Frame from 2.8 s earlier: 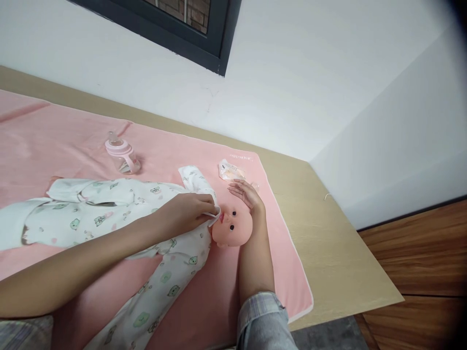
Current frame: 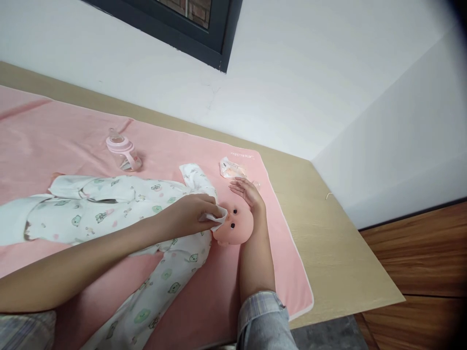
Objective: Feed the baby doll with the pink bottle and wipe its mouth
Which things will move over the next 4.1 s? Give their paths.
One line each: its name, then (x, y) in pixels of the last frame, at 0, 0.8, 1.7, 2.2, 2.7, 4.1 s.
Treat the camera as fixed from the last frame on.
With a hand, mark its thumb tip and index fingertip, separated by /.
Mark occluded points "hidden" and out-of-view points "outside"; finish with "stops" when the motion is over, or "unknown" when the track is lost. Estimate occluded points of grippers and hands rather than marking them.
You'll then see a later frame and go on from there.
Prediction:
white folded tissue: (218, 217) (217, 211) (220, 205) (221, 205) (222, 208) (233, 168)
left hand: (216, 220)/(218, 224) (214, 213)/(216, 219) (207, 204)/(223, 210) (207, 208)/(224, 213) (209, 211)/(224, 215) (153, 141)/(160, 137)

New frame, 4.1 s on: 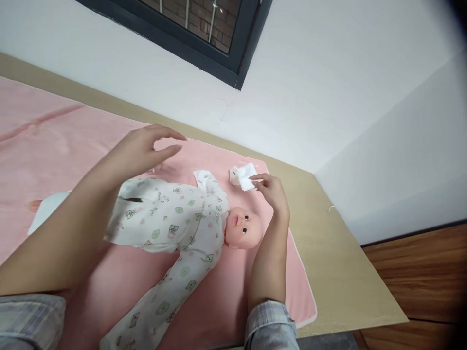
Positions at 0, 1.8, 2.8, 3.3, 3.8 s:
pink baby bottle: hidden hidden (216, 180) (220, 180) (279, 176)
right hand: (252, 182)/(247, 179) (260, 194)/(271, 188) (222, 187)/(238, 155) (212, 194)/(247, 152) (272, 176)/(305, 159)

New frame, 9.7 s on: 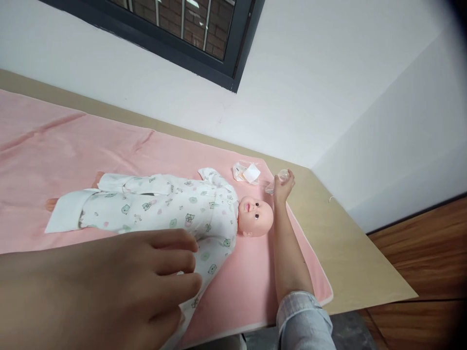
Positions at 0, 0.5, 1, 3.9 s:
pink baby bottle: (279, 181) (277, 181) (279, 160) (155, 157)
right hand: (278, 177)/(289, 171) (278, 181)/(291, 172) (283, 158)/(309, 146) (269, 186)/(278, 184)

